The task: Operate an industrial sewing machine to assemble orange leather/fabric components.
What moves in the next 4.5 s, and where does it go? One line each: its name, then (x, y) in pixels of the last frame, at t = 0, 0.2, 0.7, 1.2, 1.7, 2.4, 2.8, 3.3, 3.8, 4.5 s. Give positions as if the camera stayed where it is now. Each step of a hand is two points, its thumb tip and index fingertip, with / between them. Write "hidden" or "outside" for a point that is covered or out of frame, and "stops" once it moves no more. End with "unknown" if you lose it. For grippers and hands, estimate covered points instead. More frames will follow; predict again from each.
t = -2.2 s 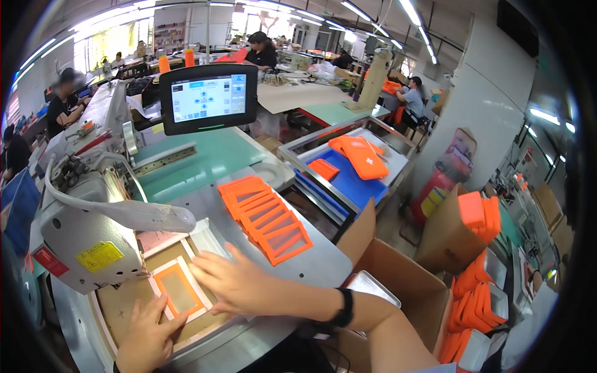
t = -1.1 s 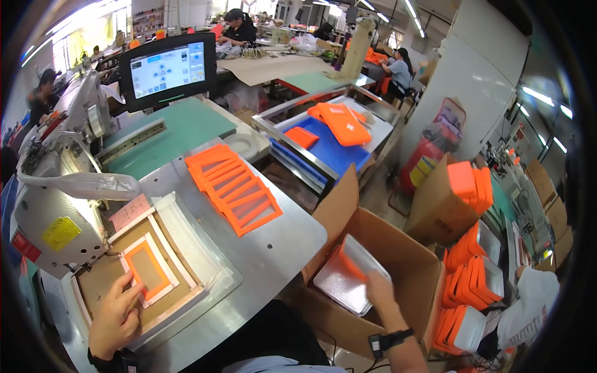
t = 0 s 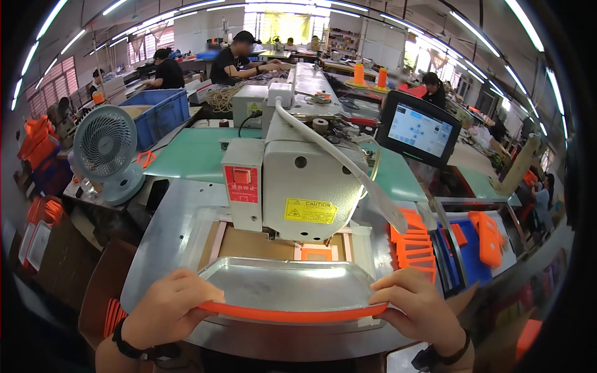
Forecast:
orange case shell with silver lining: (291, 289) (282, 270) (280, 271) (281, 271) (290, 271) (291, 268) (311, 267) (304, 268) (288, 270) (285, 273)
left hand: (216, 312)/(220, 300) (212, 296)/(219, 283) (228, 306)/(240, 294) (232, 311)/(242, 296) (259, 311)/(276, 268) (270, 320)/(289, 269) (266, 323)/(286, 274) (268, 325)/(289, 280) (276, 322)/(301, 280) (277, 321)/(301, 284)
right hand: (374, 319)/(375, 303) (366, 303)/(365, 288) (353, 314)/(345, 300) (350, 315)/(346, 301) (340, 323)/(344, 301) (339, 325)/(346, 303) (359, 267)/(347, 255) (340, 296)/(345, 280) (348, 296)/(346, 260) (349, 305)/(351, 257)

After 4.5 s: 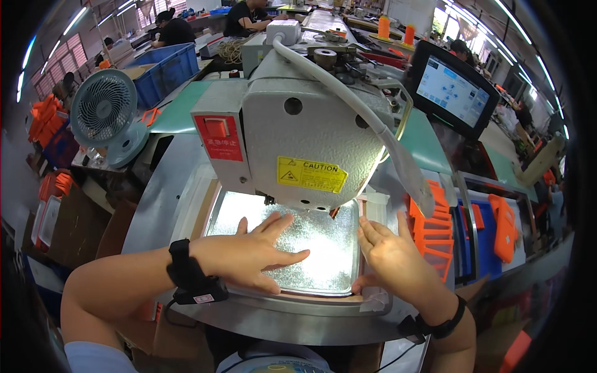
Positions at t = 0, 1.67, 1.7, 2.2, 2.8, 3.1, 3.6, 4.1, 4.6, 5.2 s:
orange case shell with silver lining: (286, 242) (274, 245) (274, 245) (256, 239) (266, 226) (274, 231) (284, 229) (298, 225) (301, 226) (286, 242)
left hand: (273, 295)/(305, 255) (269, 295)/(296, 261) (267, 294)/(295, 260) (243, 289)/(274, 258) (247, 264)/(274, 230) (248, 250)/(273, 219) (255, 229)/(258, 207) (272, 229)/(275, 208) (281, 234)/(281, 210) (283, 294)/(292, 235)
right hand: (355, 285)/(364, 230) (348, 293)/(357, 237) (347, 293)/(356, 238) (324, 286)/(334, 237) (324, 269)/(335, 228) (322, 252)/(330, 221) (344, 224)/(349, 210) (341, 210)/(336, 184) (357, 216)/(340, 181) (356, 292)/(363, 235)

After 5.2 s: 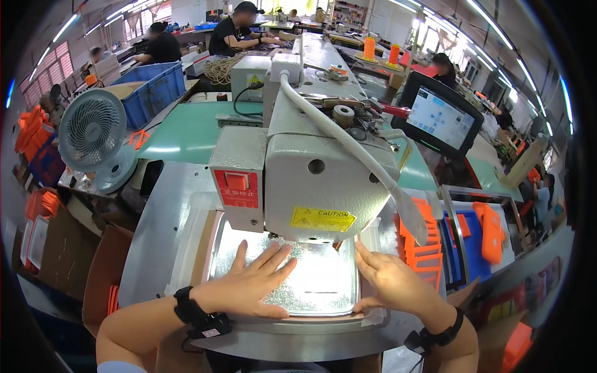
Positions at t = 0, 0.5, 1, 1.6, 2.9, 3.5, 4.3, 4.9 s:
orange case shell with silver lining: (285, 268) (279, 265) (241, 269) (120, 265) (175, 219) (126, 237) (96, 282) (94, 283)
left hand: (287, 316)/(290, 260) (211, 253)/(213, 230) (182, 337)/(177, 271) (116, 305)/(123, 288) (156, 273)/(161, 252) (130, 280)/(128, 268) (122, 264)/(140, 240) (120, 265)/(132, 245)
right hand: (355, 308)/(358, 256) (346, 285)/(355, 259) (311, 271)/(315, 263) (289, 306)/(283, 295) (338, 231)/(339, 237) (304, 334)/(292, 327) (303, 323)/(293, 321) (303, 322)/(293, 319)

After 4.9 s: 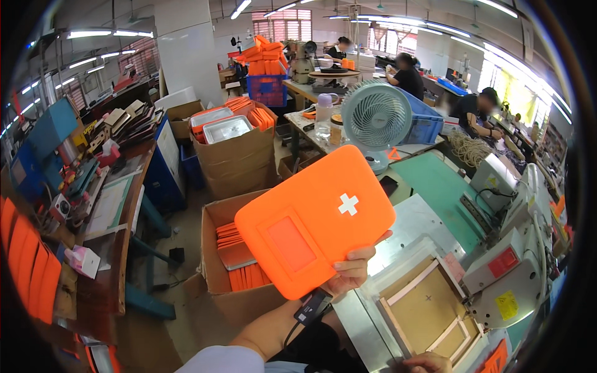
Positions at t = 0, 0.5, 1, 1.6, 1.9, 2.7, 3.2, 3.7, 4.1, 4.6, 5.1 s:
orange case shell with silver lining: (315, 221) (287, 217) (258, 233) hidden hidden hidden hidden hidden hidden hidden hidden
orange-edged clear window pocket: (291, 244) (273, 239) hidden hidden hidden hidden hidden hidden hidden hidden hidden
orange-edged clear window pocket: hidden hidden hidden hidden hidden hidden hidden (465, 368) (449, 362) (441, 347) (445, 345)
left hand: (356, 232)/(389, 232) (317, 222)/(338, 218) (246, 238)/(220, 221) (368, 274)/(392, 257) (412, 360)/(438, 356) (403, 321)/(428, 315) (405, 363)/(405, 362) (401, 369)/(413, 359) (404, 320)/(412, 316) (421, 338)/(437, 335) (417, 352)/(439, 344)
right hand: (413, 367)/(407, 361) (414, 367)/(409, 361) (416, 367)/(408, 364) outside/(357, 369) outside unknown

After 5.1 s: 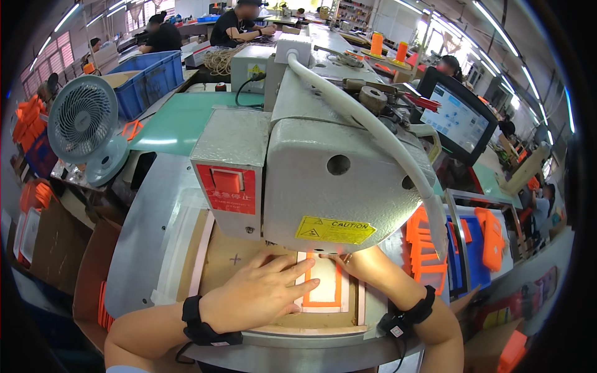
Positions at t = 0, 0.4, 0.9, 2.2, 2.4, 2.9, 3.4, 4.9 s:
orange case shell with silver lining: (402, 367) (402, 367) (402, 367) (402, 367) (404, 368) (432, 370) (429, 361) (286, 278)
left hand: (297, 309)/(314, 283) (295, 310)/(313, 282) (283, 314)/(312, 296) (263, 298)/(287, 294) (265, 295)/(286, 291) (270, 299)/(289, 295) outside (221, 316)/(229, 307)
right hand: (331, 255)/(322, 244) (348, 264)/(343, 256) (338, 295)/(343, 250) outside outside outside (465, 356)/(477, 331) (364, 312)/(359, 281)

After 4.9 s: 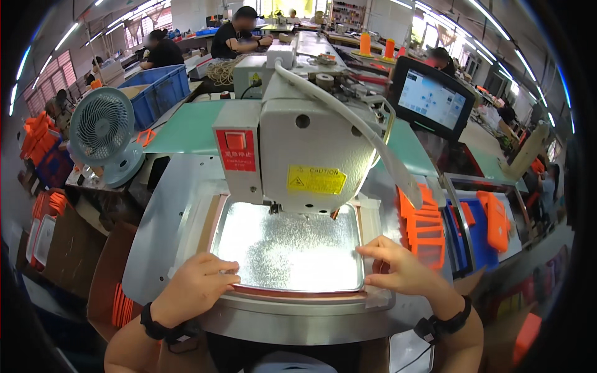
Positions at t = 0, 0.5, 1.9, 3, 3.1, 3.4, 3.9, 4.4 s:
left hand: (231, 289)/(238, 279) (234, 290)/(237, 281) (266, 297)/(288, 247) (270, 295)/(302, 252) (273, 295)/(303, 254) stops
right hand: (364, 282)/(357, 253) (356, 287)/(353, 263) (347, 286)/(349, 222) (357, 273)/(357, 226) (357, 277)/(357, 226) (358, 277)/(357, 225) (355, 283)/(354, 230) (354, 282)/(356, 229)

